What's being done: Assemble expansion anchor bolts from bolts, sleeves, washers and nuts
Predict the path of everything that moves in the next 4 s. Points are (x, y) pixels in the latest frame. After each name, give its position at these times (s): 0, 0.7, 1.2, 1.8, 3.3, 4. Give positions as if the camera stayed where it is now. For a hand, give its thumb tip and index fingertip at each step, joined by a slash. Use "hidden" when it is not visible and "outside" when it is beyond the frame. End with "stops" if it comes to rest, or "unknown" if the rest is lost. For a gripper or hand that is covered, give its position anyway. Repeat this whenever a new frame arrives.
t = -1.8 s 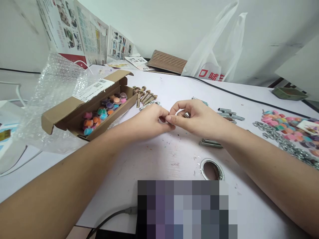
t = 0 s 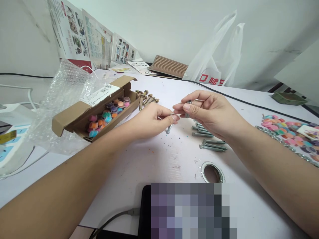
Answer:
silver bolt: (169, 128) (169, 129) (171, 129) (171, 122) (166, 119) (162, 119)
silver metal sleeve: (188, 109) (182, 115) (181, 114) (182, 109) (178, 112) (174, 118)
left hand: (180, 119)/(172, 130) (175, 116)/(171, 127) (174, 120)/(175, 130) (173, 116)/(171, 122) (168, 107)/(167, 115) (163, 103)/(163, 112)
right hand: (184, 106)/(181, 103) (173, 125)/(172, 121) (171, 122)/(171, 123) (166, 115)/(171, 118) (165, 119)/(168, 116) (168, 122)/(164, 116)

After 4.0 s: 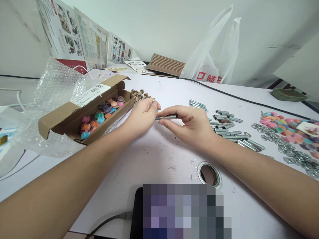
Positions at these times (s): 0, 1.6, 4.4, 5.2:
silver metal sleeve: (168, 118) (167, 127) (160, 121) (160, 120)
left hand: (158, 102)/(158, 112) (169, 98)/(164, 117) unknown
right hand: (162, 121)/(158, 116) (158, 127)/(158, 132) (152, 128)/(160, 121) (161, 104)/(161, 99)

